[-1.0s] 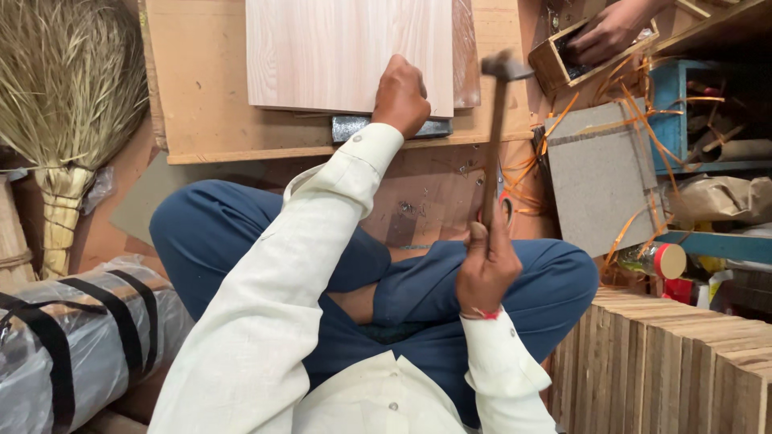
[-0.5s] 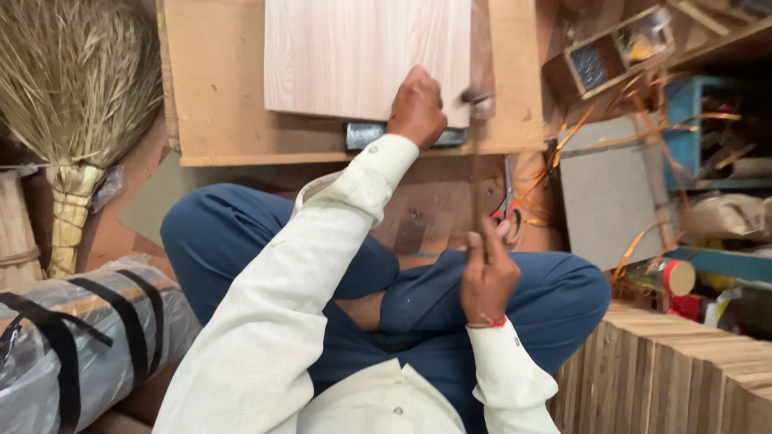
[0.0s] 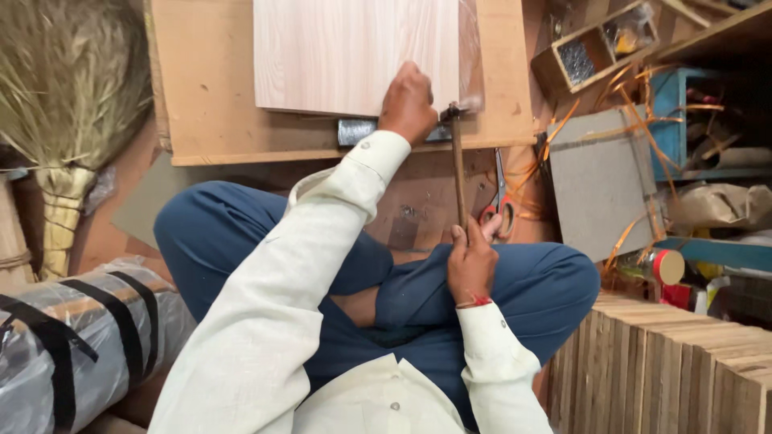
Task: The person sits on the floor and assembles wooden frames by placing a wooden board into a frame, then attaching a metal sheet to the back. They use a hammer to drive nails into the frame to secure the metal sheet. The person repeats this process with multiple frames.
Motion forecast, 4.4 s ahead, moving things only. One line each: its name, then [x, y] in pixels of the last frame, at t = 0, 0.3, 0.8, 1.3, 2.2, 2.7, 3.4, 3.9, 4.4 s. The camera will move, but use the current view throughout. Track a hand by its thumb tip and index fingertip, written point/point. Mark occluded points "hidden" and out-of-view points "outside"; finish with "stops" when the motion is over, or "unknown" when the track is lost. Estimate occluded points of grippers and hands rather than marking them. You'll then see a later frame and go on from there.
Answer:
wooden-handled hammer: [458, 176] [460, 172] [446, 167] [449, 169] [441, 170] [440, 167] [440, 170] [440, 175] [445, 169]
pale wood-grain board: [356, 55] [357, 51] [374, 46] [395, 75] [396, 74] [396, 74] [397, 63] stops
left hand: [422, 105]/[424, 106] [401, 109]/[399, 110] [312, 106]/[300, 84] [346, 136]/[342, 114] [404, 203]/[405, 200] [407, 201]/[409, 195] [392, 100]/[400, 106] [399, 111]/[406, 113] [399, 110]/[406, 116]
right hand: [465, 230]/[473, 213] [459, 222]/[469, 209] [450, 219]/[456, 205] [450, 221]/[454, 212] [442, 225]/[448, 214] [441, 222]/[448, 212] [442, 224]/[446, 216] [441, 234]/[446, 224] [450, 233]/[456, 218]

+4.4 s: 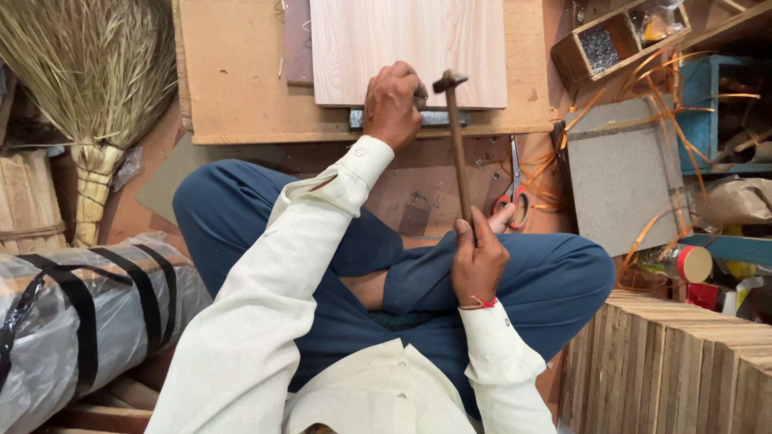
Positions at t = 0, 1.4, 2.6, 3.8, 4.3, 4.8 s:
wooden-handled hammer: [458, 154] [491, 141] [421, 153] [442, 147] [433, 150] [432, 149]
pale wood-grain board: [408, 51] [407, 65] [429, 54] [436, 58] stops
left hand: [414, 96]/[421, 102] [398, 89]/[405, 91] [358, 105]/[352, 89] [421, 191]/[423, 191] [421, 195]/[425, 192] [414, 178]/[424, 173]
right hand: [462, 219]/[468, 204] [472, 220]/[483, 199] [437, 209]/[441, 195] [451, 208]/[460, 194] [443, 208]/[448, 197] [442, 206]/[449, 195]

